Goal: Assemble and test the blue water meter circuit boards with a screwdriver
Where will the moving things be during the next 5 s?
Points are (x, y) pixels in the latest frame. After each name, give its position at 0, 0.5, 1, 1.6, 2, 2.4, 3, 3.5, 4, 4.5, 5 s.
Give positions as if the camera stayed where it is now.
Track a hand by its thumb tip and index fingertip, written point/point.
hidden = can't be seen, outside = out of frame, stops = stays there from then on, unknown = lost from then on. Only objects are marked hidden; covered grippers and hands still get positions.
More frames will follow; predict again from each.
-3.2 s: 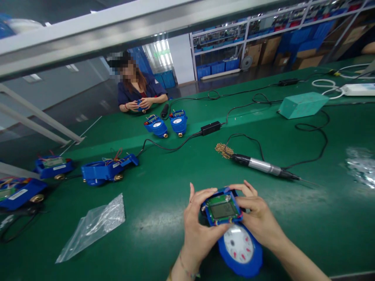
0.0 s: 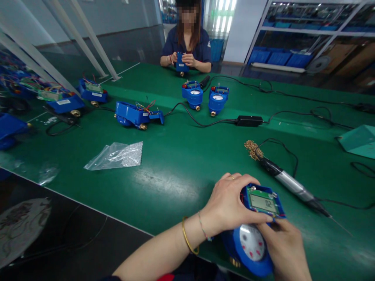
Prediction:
blue water meter with LCD circuit board: (255, 229) (255, 228) (248, 224) (249, 222) (250, 222) (249, 223) (250, 226) stops
left hand: (276, 224)/(263, 190) (274, 223)/(264, 189) (264, 219)/(258, 188) (258, 215)/(254, 188) (253, 211)/(250, 184) (251, 212)/(248, 183) (257, 222)/(252, 187) (255, 216)/(254, 189) (238, 196)/(247, 188) (238, 208)/(250, 191) (245, 213)/(252, 195)
right hand: (252, 211)/(252, 211) (255, 214)/(255, 213) (255, 213)/(253, 201) (270, 217)/(270, 194) (258, 213)/(262, 180) (257, 211)/(257, 179) (258, 212)/(256, 186) (258, 213)/(260, 188) (258, 215)/(259, 188) (254, 214)/(254, 187) (259, 214)/(261, 187)

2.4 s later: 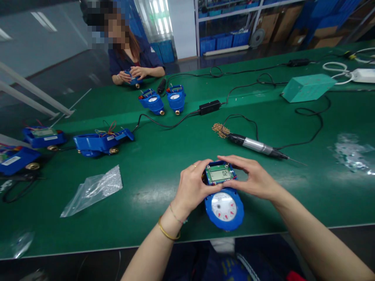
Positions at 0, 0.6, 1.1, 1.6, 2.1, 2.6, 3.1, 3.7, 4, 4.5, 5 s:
left hand: (224, 185)/(215, 163) (227, 192)/(217, 165) (225, 188)/(219, 166) (212, 177)/(217, 168) (213, 187)/(218, 169) (218, 189)/(219, 171) (226, 190)/(223, 173) (220, 181)/(223, 171) (216, 181)/(222, 169) (216, 183)/(221, 168) (218, 185)/(219, 169)
right hand: (224, 183)/(218, 157) (226, 183)/(220, 162) (228, 184)/(224, 163) (229, 185)/(222, 163) (223, 186)/(217, 164) (228, 185)/(222, 162) (229, 183)/(224, 163) (226, 188)/(224, 164) (224, 192)/(221, 166) (221, 190)/(215, 169) (219, 188)/(212, 170)

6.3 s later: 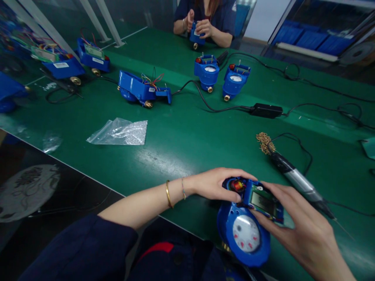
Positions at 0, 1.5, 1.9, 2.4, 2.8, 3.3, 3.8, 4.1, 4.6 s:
left hand: (247, 204)/(261, 183) (259, 216)/(266, 186) (252, 216)/(268, 185) (253, 218)/(267, 184) (259, 220)/(268, 179) (269, 221)/(267, 185) (248, 197)/(260, 187) (246, 197)/(260, 187) (247, 198)/(255, 183)
right hand: (256, 206)/(261, 185) (271, 219)/(282, 186) (266, 212)/(269, 188) (265, 212)/(269, 186) (264, 210)/(274, 185) (268, 212)/(278, 189) (265, 213)/(275, 189) (259, 215)/(268, 188) (258, 210)/(266, 187)

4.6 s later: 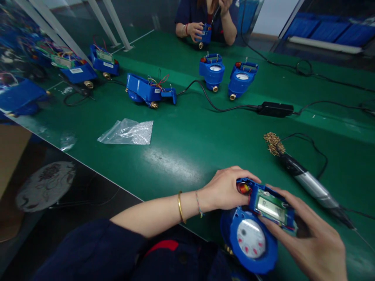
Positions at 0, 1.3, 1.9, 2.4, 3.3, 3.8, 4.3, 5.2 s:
left hand: (252, 201)/(261, 186) (250, 202)/(252, 184) (253, 202)/(261, 180) (247, 194)/(254, 187) (266, 222)/(269, 191) (261, 224)/(267, 193) (266, 227)/(272, 192) (262, 224)/(269, 192)
right hand: (263, 214)/(273, 190) (266, 213)/(276, 188) (265, 213)/(275, 189) (256, 212)/(270, 187) (258, 210)/(269, 192) (281, 230)/(284, 197) (279, 226)/(285, 202) (279, 225)/(283, 195)

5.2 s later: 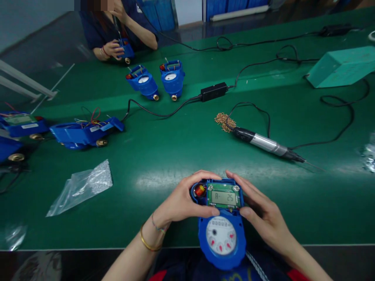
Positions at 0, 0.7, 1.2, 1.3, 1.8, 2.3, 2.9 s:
blue water meter with LCD circuit board: (220, 221) (220, 223) (220, 222) (219, 223) (216, 200) (215, 220) (213, 222)
left hand: (223, 219)/(222, 182) (221, 219)/(220, 183) (224, 220)/(221, 183) (223, 223)/(220, 183) (219, 226)/(217, 187) (222, 229)/(220, 186) (219, 221)/(216, 181)
right hand: (239, 209)/(233, 179) (238, 212)/(234, 179) (237, 211)/(233, 179) (241, 212)/(232, 179) (210, 118)/(211, 117) (204, 125)/(208, 119) (203, 185)/(212, 187)

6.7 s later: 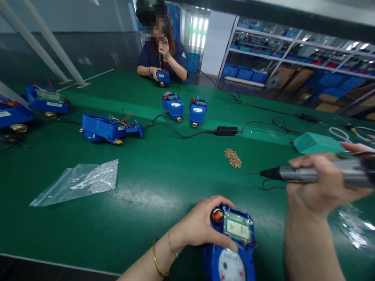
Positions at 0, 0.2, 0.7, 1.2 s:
blue water meter with LCD circuit board: (231, 247) (229, 244) (228, 240) (228, 240)
black and silver electric screwdriver: (325, 173) (310, 161) (282, 150) (321, 161)
left hand: (240, 255)/(234, 211) (231, 231)/(233, 206) (215, 187)/(222, 197) (229, 165)/(229, 165)
right hand: (318, 163)/(350, 150) (282, 153)/(298, 147) (261, 145)/(274, 139) (303, 153)/(330, 146)

